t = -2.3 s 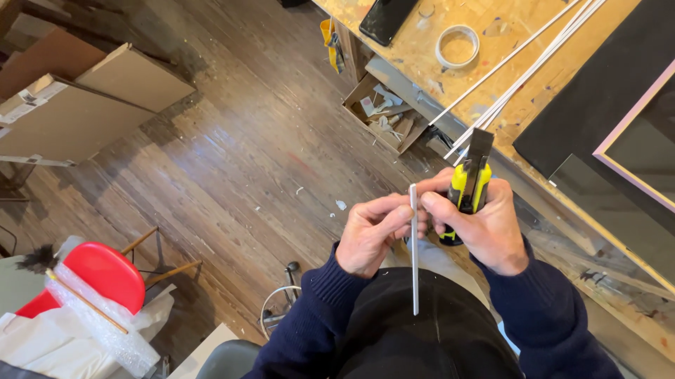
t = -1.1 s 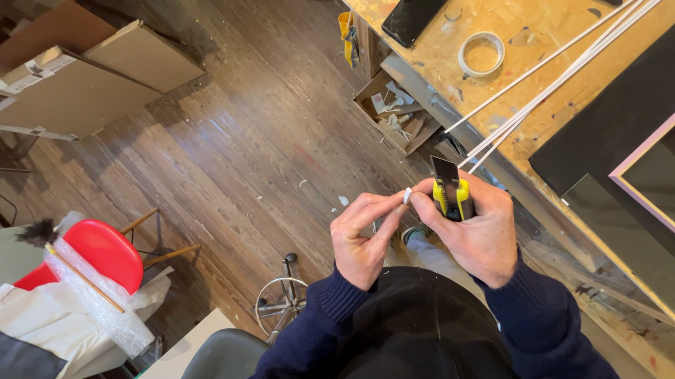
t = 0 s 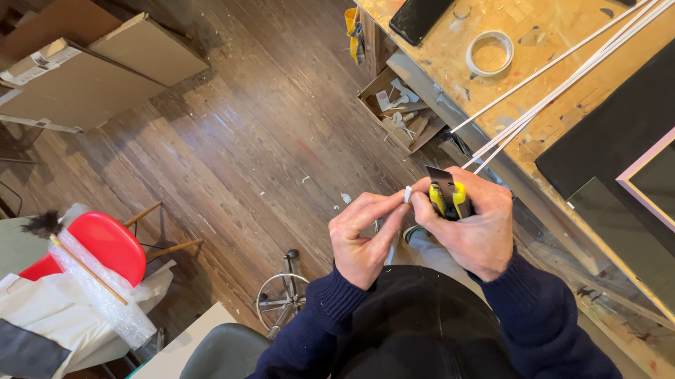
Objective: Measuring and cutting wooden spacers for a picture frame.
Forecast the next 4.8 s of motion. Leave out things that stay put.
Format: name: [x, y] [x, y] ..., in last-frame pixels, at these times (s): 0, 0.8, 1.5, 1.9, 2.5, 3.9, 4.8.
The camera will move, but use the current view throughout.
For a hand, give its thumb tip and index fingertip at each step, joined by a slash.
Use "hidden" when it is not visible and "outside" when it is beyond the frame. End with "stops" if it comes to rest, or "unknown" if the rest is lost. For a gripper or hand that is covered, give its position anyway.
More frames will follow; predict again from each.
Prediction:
yellow and black utility knife: [448, 197] [446, 182] [409, 100] [388, 99] [387, 140] [548, 228] outside
short white spacer strip: [406, 200] [398, 206] [257, 229] [245, 262] [280, 272] [433, 249] [554, 319]
thin tape backing strip: hidden [412, 220] [358, 159] [381, 144] hidden hidden hidden
left hand: [402, 209]/[403, 192] [389, 208]/[395, 196] [219, 241]/[219, 232] [208, 278]/[208, 272] [250, 275]/[251, 268] [309, 261]/[313, 250] [585, 333]/[599, 325]
right hand: [418, 197]/[418, 189] [414, 196]/[415, 196] [399, 115]/[403, 116] [385, 107]/[398, 104] [375, 148]/[380, 148] [508, 228]/[506, 223] outside

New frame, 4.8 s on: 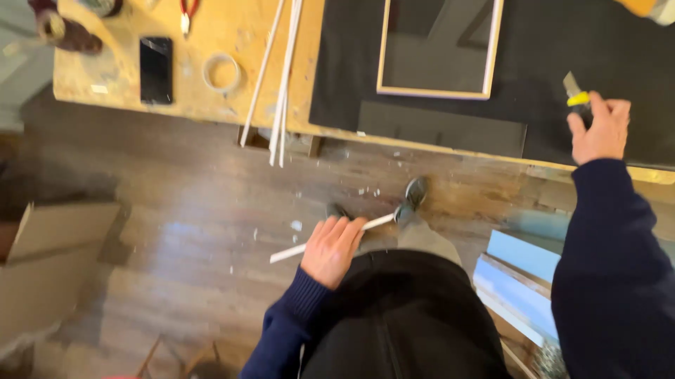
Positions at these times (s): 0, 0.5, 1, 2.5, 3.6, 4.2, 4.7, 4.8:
yellow and black utility knife: [581, 107] [553, 133] stops
short white spacer strip: [332, 238] [391, 229] [413, 232] [420, 208] [418, 115] [415, 115] [413, 108] [413, 108]
left hand: [359, 232]/[360, 221] [431, 221]/[429, 210] [300, 292]/[294, 278] [426, 216]/[424, 211] [354, 134]/[352, 122] [379, 125]/[378, 116] [426, 112]/[434, 103] [427, 114]/[433, 107]
right hand: [573, 125]/[590, 107] [453, 218]/[443, 195] [481, 212]/[465, 198] [490, 208]/[480, 190] [471, 115]/[469, 109] [461, 117]/[459, 110] stops

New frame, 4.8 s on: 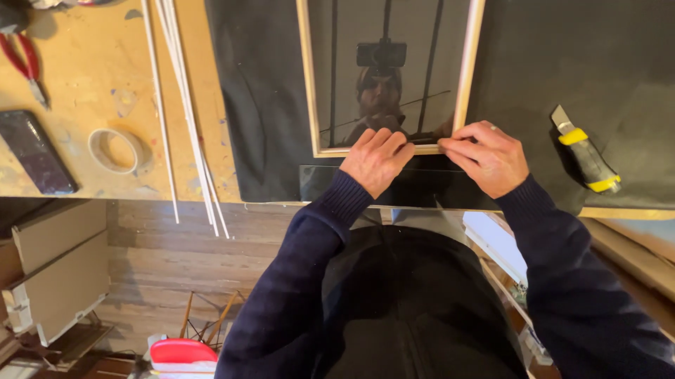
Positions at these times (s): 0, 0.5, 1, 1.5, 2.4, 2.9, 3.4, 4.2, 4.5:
yellow and black utility knife: [583, 152] [583, 152] [583, 152] [583, 152] [583, 152] [583, 152] [583, 152] [602, 160] [485, 236]
short white spacer strip: [382, 148] [387, 149] [388, 148] [387, 148] [387, 148] [386, 148] [405, 178] [399, 177] [405, 180]
left hand: [401, 158]/[408, 149] [400, 158]/[409, 151] [400, 157]/[407, 151] [398, 157]/[405, 151] [376, 150]/[376, 151] [376, 151]/[376, 153] [390, 179]/[394, 176] [388, 194]/[402, 178] [437, 205]/[454, 189]
right hand: [448, 151]/[444, 141] [449, 156]/[454, 145] [450, 157]/[453, 145] [448, 156]/[452, 148] [442, 156]/[449, 146] [442, 158]/[449, 147] [441, 152]/[445, 133] [589, 175]/[616, 151] [491, 247]/[498, 222]

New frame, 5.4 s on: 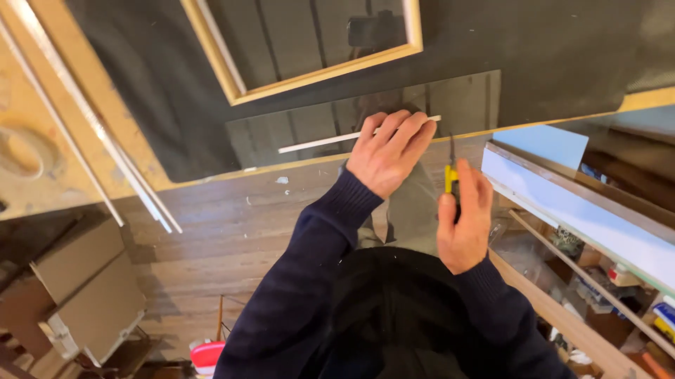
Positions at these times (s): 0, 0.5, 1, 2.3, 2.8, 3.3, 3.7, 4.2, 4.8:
yellow and black utility knife: [452, 181] [442, 161] [440, 156] [432, 158] [432, 160] [476, 180] [571, 48] [563, 79] [563, 79]
short white spacer strip: [360, 135] [360, 131] [361, 130] [355, 131] [356, 134] [352, 135] [348, 142] [343, 151] [317, 109]
left hand: [415, 147]/[428, 119] [417, 145]/[432, 118] [416, 141]/[432, 118] [413, 146]/[427, 118] [410, 145]/[427, 119] [407, 139]/[421, 118] [393, 145]/[397, 132] [384, 156]/[374, 127] [266, 142]/[233, 112]
right hand: [447, 195]/[462, 161] [436, 177]/[445, 143] [433, 175]/[441, 140] [426, 176]/[436, 140] [424, 177]/[435, 142] [473, 193]/[487, 152] [554, 76]/[585, 26] [440, 137]/[426, 125] [408, 86]/[394, 73]

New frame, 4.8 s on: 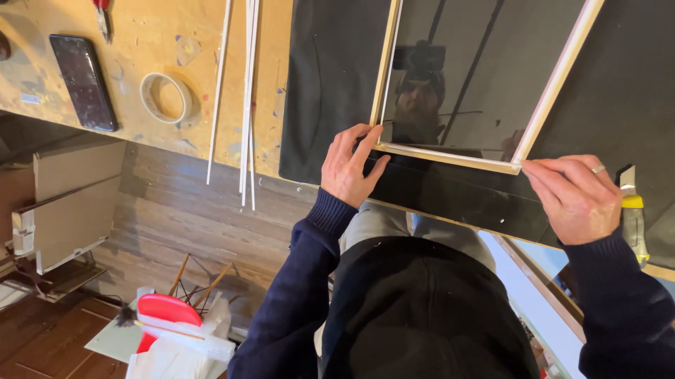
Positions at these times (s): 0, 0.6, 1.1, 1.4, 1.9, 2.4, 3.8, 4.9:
short white spacer strip: [449, 156] [441, 154] [435, 150] [441, 150] [438, 148] [445, 150] [448, 150] outside
left hand: [384, 157]/[378, 125] [388, 152]/[385, 125] [449, 161]/[463, 149] [448, 160]/[462, 150] [447, 160]/[458, 150] [419, 157]/[428, 145] [388, 149]/[387, 142] [441, 200]/[443, 187]
right hand: [531, 173]/[528, 161] [512, 172]/[510, 159] [510, 166]/[510, 156] [510, 170]/[513, 155] [506, 170]/[509, 163] [506, 169]/[511, 159] [412, 157]/[409, 145] outside

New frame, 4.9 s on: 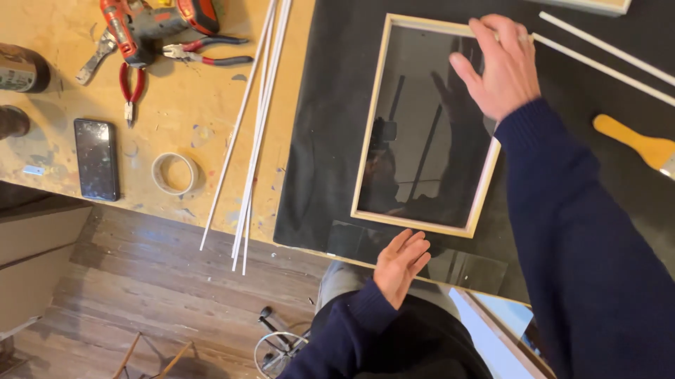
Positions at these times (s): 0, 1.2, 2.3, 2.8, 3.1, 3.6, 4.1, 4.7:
wooden picture frame with glass: [435, 126] [416, 95] [432, 120] stops
long white spacer strip: [643, 86] [643, 86] [643, 86] [630, 73] [578, 127] [491, 217] [474, 215] [460, 207]
left hand: [413, 243]/[414, 231] [395, 22]/outside [433, 52]/[440, 12] [384, 217]/[381, 199] [385, 226]/[380, 215] [356, 201]/[326, 173] [362, 194]/[340, 163] [348, 192]/[346, 177]
right hand: [463, 62]/[474, 36] [421, 218]/[413, 200] [579, 142]/[585, 134] [637, 88]/[641, 84] unknown

